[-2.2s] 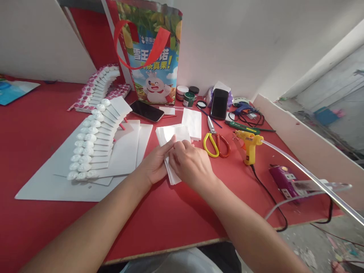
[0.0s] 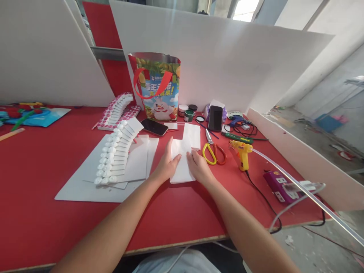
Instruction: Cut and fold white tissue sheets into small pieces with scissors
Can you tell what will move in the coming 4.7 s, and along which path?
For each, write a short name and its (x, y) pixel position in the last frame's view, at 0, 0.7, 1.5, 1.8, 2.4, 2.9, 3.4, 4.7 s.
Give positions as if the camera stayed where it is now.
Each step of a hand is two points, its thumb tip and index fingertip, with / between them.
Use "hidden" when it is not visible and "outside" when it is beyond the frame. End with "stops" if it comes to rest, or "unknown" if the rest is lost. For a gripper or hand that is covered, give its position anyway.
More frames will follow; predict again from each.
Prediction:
stack of white tissue sheets: (183, 161) (175, 158) (181, 155) (191, 152) (194, 156) (186, 156) (191, 158) (178, 164)
left hand: (181, 153)/(174, 136) (175, 150)/(179, 143) (172, 140)/(168, 133) (164, 135)/(171, 133) (180, 147)/(170, 137) (180, 148)/(177, 141) (180, 147)/(179, 142) (178, 153)/(168, 136)
right hand: (186, 153)/(188, 159) (183, 157)/(181, 148) (187, 151)/(184, 144) (190, 149)/(188, 145) (186, 151)/(181, 152) (184, 155)/(183, 151) (186, 153)/(184, 151) (183, 164)/(182, 150)

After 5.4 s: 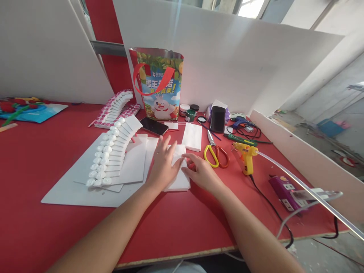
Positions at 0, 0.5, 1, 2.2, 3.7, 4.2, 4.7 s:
staircase model with pink roses: (116, 109) (116, 109) (116, 109) (116, 109) (117, 108) (91, 105) (40, 75)
left hand: (182, 157)/(180, 142) (191, 165)/(185, 151) (198, 176)/(188, 152) (201, 191)/(194, 161) (107, 114)/(96, 106) (82, 111)/(53, 99) (28, 98)/outside
right hand: (184, 168)/(181, 157) (193, 167)/(184, 153) (193, 162)/(186, 153) (190, 160)/(186, 155) (187, 159)/(186, 157) (188, 160)/(184, 159) (189, 154)/(188, 156)

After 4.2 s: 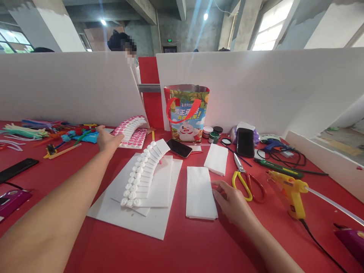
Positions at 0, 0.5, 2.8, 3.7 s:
staircase model with pink roses: (130, 132) (106, 115) (220, 191) (225, 160)
left hand: (123, 136)/(107, 128) (95, 130)/(80, 127) (195, 157)/(201, 167) (223, 182)/(219, 195)
right hand: (214, 190)/(209, 187) (216, 184)/(214, 185) (253, 175)/(242, 169) (248, 168)/(239, 162)

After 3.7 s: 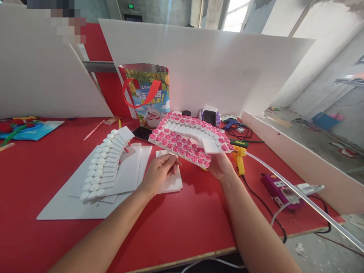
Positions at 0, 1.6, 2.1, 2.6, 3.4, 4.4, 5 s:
staircase model with pink roses: (191, 139) hidden (188, 175) (187, 179) (172, 157) (176, 166) (165, 155)
left hand: (181, 155)/(180, 167) (135, 164)/(134, 177) (140, 165)/(145, 169) (169, 195)/(171, 180) (168, 185)/(165, 172) (160, 194)/(161, 178) (152, 188)/(152, 174)

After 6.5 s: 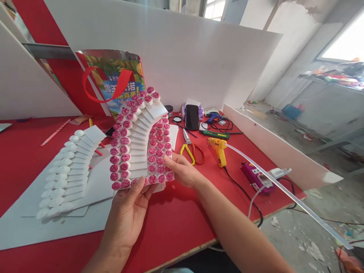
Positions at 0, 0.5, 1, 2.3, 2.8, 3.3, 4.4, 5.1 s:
staircase model with pink roses: (141, 143) (145, 144) (154, 135) (158, 141) (168, 135) (183, 123) (182, 124) (192, 97)
left hand: (147, 174)/(143, 167) (152, 187)/(152, 189) (151, 196)/(151, 191) (99, 101)/(105, 133) (26, 107)/(52, 150) (127, 150)/(133, 139) (55, 168)/(75, 160) (165, 160)/(169, 146)
right hand: (164, 157)/(156, 164) (164, 154)/(161, 151) (169, 147)/(166, 146) (176, 147)/(170, 144) (183, 142)/(178, 139) (192, 137)/(188, 133) (192, 136)/(190, 135) (208, 119)/(204, 118)

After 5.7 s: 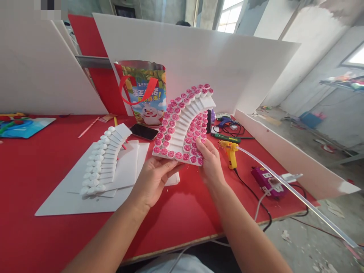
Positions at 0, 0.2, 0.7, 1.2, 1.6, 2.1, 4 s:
staircase model with pink roses: (183, 127) (181, 130) (173, 132) (139, 113) (118, 97) (117, 97) (105, 114)
left hand: (181, 159)/(179, 151) (175, 162)/(176, 158) (159, 164)/(160, 162) (130, 158)/(129, 152) (111, 150)/(112, 141) (111, 150)/(112, 139) unknown
right hand: (196, 139)/(196, 138) (194, 141)/(194, 142) (208, 141)/(185, 140) (184, 205)/(192, 176) (168, 229)/(172, 188) (198, 201)/(206, 179) (190, 180)/(188, 189)

